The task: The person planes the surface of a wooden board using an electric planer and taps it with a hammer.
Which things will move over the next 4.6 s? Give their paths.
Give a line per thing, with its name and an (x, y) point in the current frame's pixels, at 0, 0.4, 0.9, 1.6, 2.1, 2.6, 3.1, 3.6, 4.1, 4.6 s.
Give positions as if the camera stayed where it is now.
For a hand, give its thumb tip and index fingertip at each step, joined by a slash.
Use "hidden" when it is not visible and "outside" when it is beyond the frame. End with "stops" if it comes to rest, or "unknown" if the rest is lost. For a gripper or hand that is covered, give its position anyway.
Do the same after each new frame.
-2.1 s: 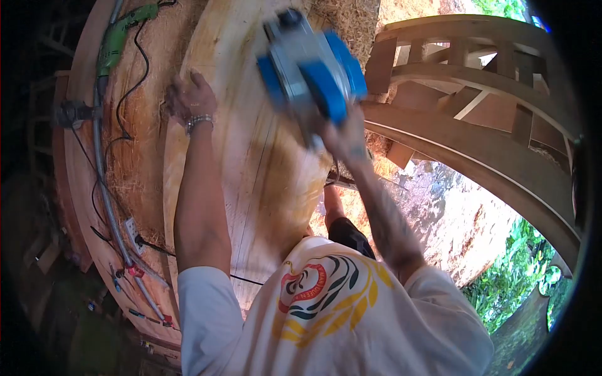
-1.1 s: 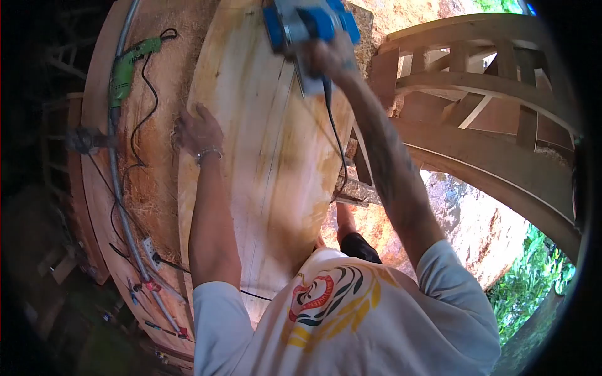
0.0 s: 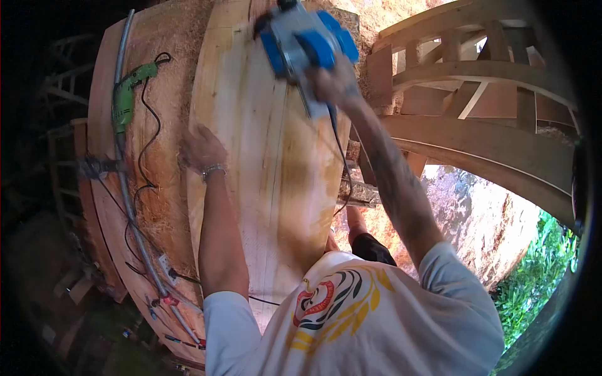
blue and silver electric planer: (305, 47) (338, 151) (271, 30) (325, 105) (265, 30) (319, 93) (273, 46) (312, 120) (263, 70) (290, 141)
right hand: (312, 71)/(315, 70) (346, 196)/(347, 180) (275, 21)/(284, 25) (347, 149)/(347, 138) (280, 52)/(279, 46) (341, 135)/(343, 130) (285, 68)/(289, 67) (334, 164)/(331, 153) (280, 104)/(277, 92) (316, 186)/(317, 175)

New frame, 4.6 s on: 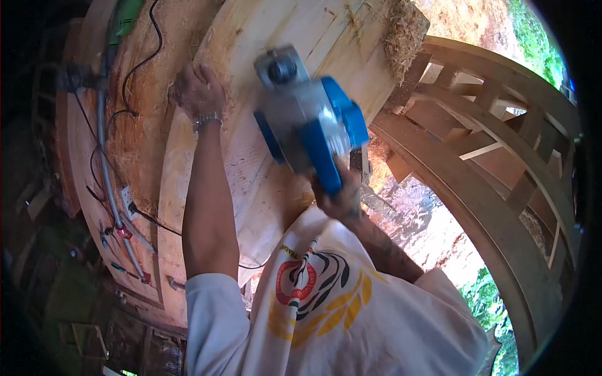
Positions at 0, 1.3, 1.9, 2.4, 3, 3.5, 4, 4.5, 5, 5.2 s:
blue and silver electric planer: (309, 120) (305, 11) (384, 41) (387, 60) outside (388, 106) outside (400, 69) (397, 33) (389, 94)
right hand: (318, 178)/(323, 168) (307, 53)/(315, 38) (382, 83)/(387, 77) (386, 105)/(390, 91) outside (388, 154)/(389, 140) (383, 2)/outside (402, 116)/(404, 108) (395, 70)/(396, 64) (383, 142)/(385, 130)

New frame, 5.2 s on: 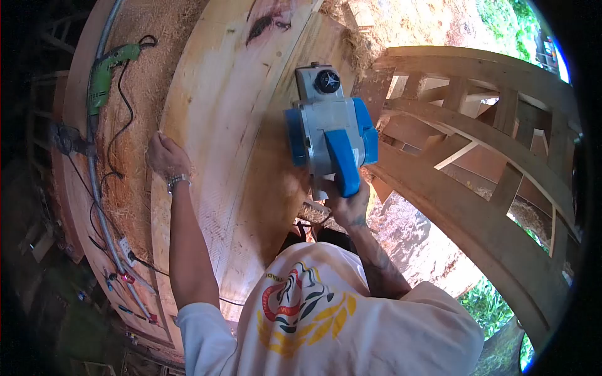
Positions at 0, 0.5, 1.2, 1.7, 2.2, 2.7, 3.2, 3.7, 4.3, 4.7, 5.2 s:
blue and silver electric planer: (330, 132) (317, 29) (291, 60) (332, 124) (301, 39) (354, 113) (291, 51) (315, 69) (270, 64) (247, 64) (282, 93)
left hand: (163, 135)/(158, 133) (164, 135)/(156, 131) (164, 135)/(156, 133) (163, 136)/(156, 131) (163, 135)/(156, 132) (162, 134)/(153, 129) (162, 134)/(152, 130) (157, 137)/(144, 132) stops
right hand: (330, 180)/(332, 168) (319, 41)/(319, 37) (296, 90)/(300, 80) (335, 171)/(339, 158) (313, 36)/(312, 33) (375, 147)/(377, 144) (328, 62)/(326, 54) (350, 82)/(347, 77) (303, 65)/(307, 61) (290, 70)/(293, 65) (327, 113)/(325, 102)

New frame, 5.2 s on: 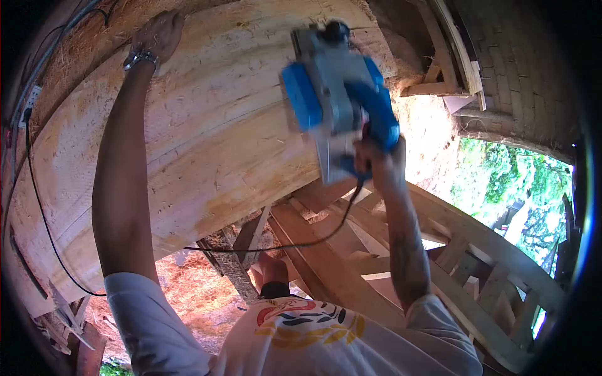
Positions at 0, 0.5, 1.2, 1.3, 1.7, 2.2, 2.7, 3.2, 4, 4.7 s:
blue and silver electric planer: (336, 92) (313, 68) (280, 63) (267, 51) (288, 171) (242, 96) (244, 167) (188, 122) (215, 227) (165, 204)
left hand: (179, 17)/(174, 10) (174, 17)/(168, 11) (178, 16)/(171, 23) (178, 15)/(171, 22) (172, 14)/(166, 24) (100, 90)/(87, 75) (93, 91)/(75, 81) (92, 92)/(75, 81) (95, 91)/(79, 80) (73, 101)/(66, 84)
right hand: (358, 142)/(361, 134) (333, 99)/(334, 99) (300, 84)/(305, 85) (284, 37)/(291, 40) (304, 233)/(306, 225) (255, 138)/(260, 137) (263, 230)/(266, 225) (203, 171)/(211, 168) (238, 284)/(237, 272) (190, 258)/(188, 242)

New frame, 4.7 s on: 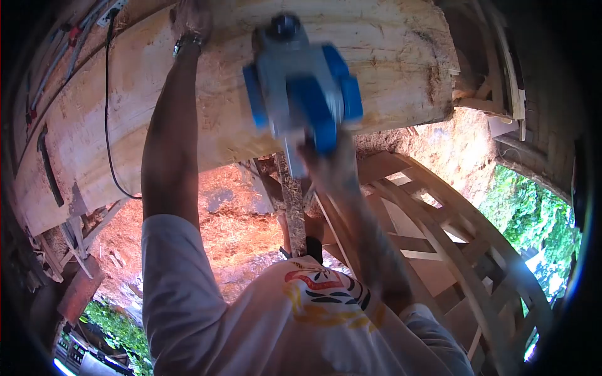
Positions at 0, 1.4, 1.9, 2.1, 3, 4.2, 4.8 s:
blue and silver electric planer: (299, 89) (243, 160) outside (206, 13) (196, 106) (201, 118) (200, 111)
left hand: outside (149, 28)/(146, 17) (143, 27)/(139, 15) (143, 31)/(139, 19) (130, 157)/(127, 136) (170, 44)/(176, 21) (133, 145)/(152, 117)
right hand: (303, 143)/(305, 130) (232, 224)/(241, 206) (202, 34)/(215, 23) (204, 73)/(213, 41) (212, 170)/(206, 150) (208, 180)/(204, 152) (214, 175)/(209, 151)

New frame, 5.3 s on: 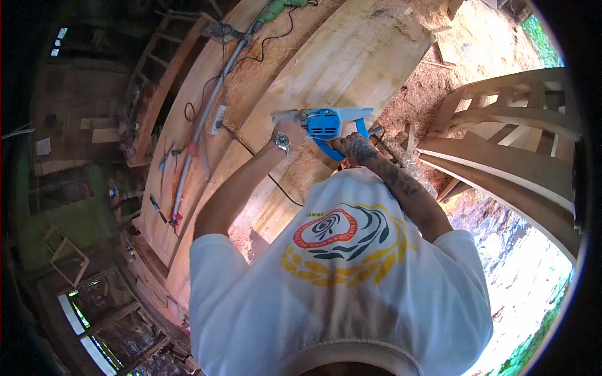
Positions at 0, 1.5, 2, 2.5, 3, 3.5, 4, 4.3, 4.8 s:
blue and silver electric planer: (323, 124) (324, 124) (325, 119) (355, 153) (359, 164) (334, 146) (282, 91) (332, 124) (323, 109)
left hand: (294, 137)/(294, 135) (286, 130)/(292, 127) (274, 118)/(275, 109) (311, 151)/(307, 137) (269, 105)/(256, 98) (263, 108)/(253, 105) (260, 109)/(251, 106) (257, 114)/(250, 112) (257, 112)/(252, 111)
right hand: (348, 154)/(333, 142) (343, 154)/(331, 145) (338, 152)/(327, 139) (362, 180)/(365, 175) (369, 191)/(374, 194) (342, 169)/(347, 170) (281, 102)/(292, 105) (340, 145)/(346, 143) (333, 124)/(338, 130)

